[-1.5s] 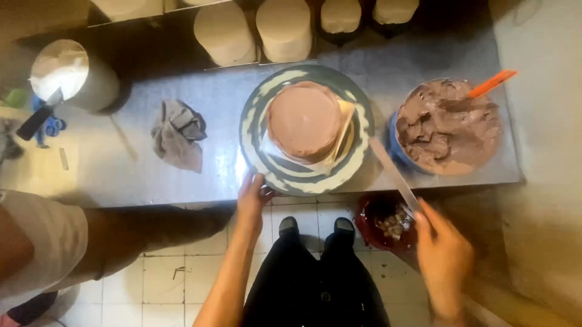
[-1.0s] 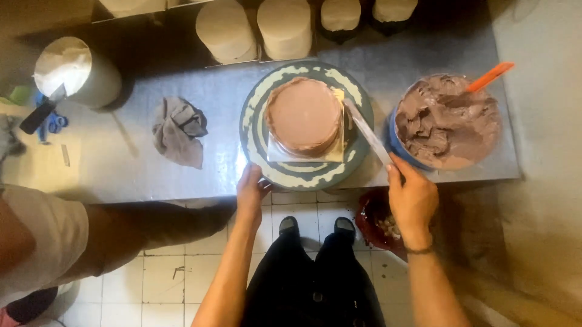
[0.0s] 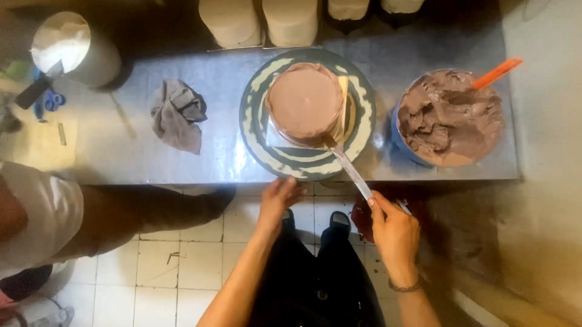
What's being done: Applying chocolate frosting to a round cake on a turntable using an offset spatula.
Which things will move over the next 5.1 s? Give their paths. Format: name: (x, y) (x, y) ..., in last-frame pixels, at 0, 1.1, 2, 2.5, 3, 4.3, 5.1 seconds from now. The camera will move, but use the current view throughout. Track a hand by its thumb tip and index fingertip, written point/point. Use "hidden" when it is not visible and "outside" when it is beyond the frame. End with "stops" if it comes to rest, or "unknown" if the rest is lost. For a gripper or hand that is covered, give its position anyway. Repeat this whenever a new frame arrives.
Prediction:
metal offset spatula: (355, 177) (348, 181) (332, 190) (450, 179) hidden (349, 133) (467, 191)
green and cream turntable: (307, 115) (310, 117) (304, 117) (304, 116) (315, 123) (311, 129) (307, 126)
chocolate frosted cake on gold board: (306, 102) (308, 102) (303, 104) (303, 104) (315, 111) (311, 118) (305, 116)
left hand: (289, 177)/(293, 178) (277, 170)/(282, 170) (287, 182)/(293, 177) (288, 182)/(294, 178) (262, 163)/(267, 161) (256, 163)/(254, 149) (260, 175)/(268, 173)
right hand: (372, 199)/(374, 191) (365, 205)/(366, 197) (350, 215)/(353, 206) (450, 229)/(474, 219) unknown

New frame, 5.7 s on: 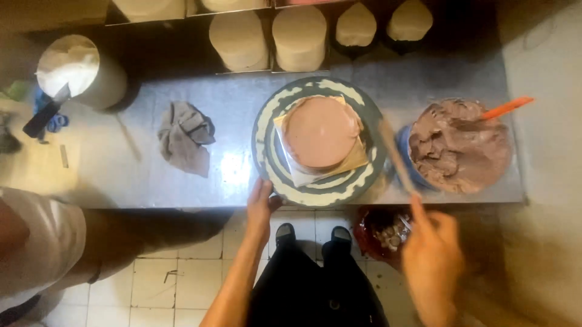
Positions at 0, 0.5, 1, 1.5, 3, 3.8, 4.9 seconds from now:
metal offset spatula: (402, 169) (367, 152) (336, 173) (462, 210) (351, 156) (476, 196) (376, 145)
green and cream turntable: (319, 142) (318, 144) (317, 146) (307, 142) (317, 143) (314, 141) (320, 136)
chocolate frosted cake on gold board: (320, 133) (318, 135) (317, 137) (307, 133) (316, 134) (312, 132) (320, 126)
left hand: (266, 183)/(267, 177) (269, 188)/(270, 177) (268, 190)/(270, 178) (272, 196)/(276, 192) (265, 183)/(271, 174) (265, 185)/(279, 181) (273, 180)/(274, 169)
right hand: (412, 234)/(411, 204) (381, 203)/(376, 169) (355, 218)/(353, 187) (465, 256)/(477, 238) (364, 207)/(360, 177) (455, 240)/(470, 218) (385, 197)/(385, 167)

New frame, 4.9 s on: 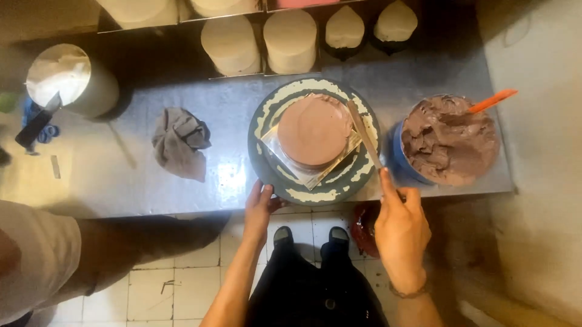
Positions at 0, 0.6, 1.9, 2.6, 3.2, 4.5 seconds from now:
metal offset spatula: (371, 148) (350, 155) (451, 231) (370, 149) (351, 155) (465, 224)
green and cream turntable: (315, 140) (314, 141) (303, 137) (315, 142) stops
chocolate frosted cake on gold board: (314, 130) (313, 131) (302, 127) (314, 133) stops
left hand: (269, 186)/(270, 174) (271, 188)/(274, 179) (260, 181)/(264, 175) (266, 183)/(267, 171) (269, 185)/(271, 174) (258, 171)/(264, 167)
right hand: (382, 200)/(381, 170) (363, 205)/(361, 174) (449, 276)/(458, 249) (382, 200)/(382, 170) (362, 206)/(362, 175) (434, 268)/(448, 247)

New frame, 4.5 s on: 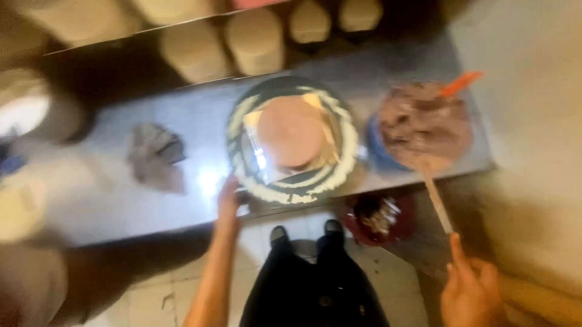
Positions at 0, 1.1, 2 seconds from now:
metal offset spatula: (440, 209) (315, 156) (437, 168)
left hand: (233, 180)/(239, 175) (242, 193)/(244, 187) (186, 190)/(177, 181)
right hand: (416, 257)/(426, 234) (330, 206)/(325, 176) (422, 215)/(436, 193)

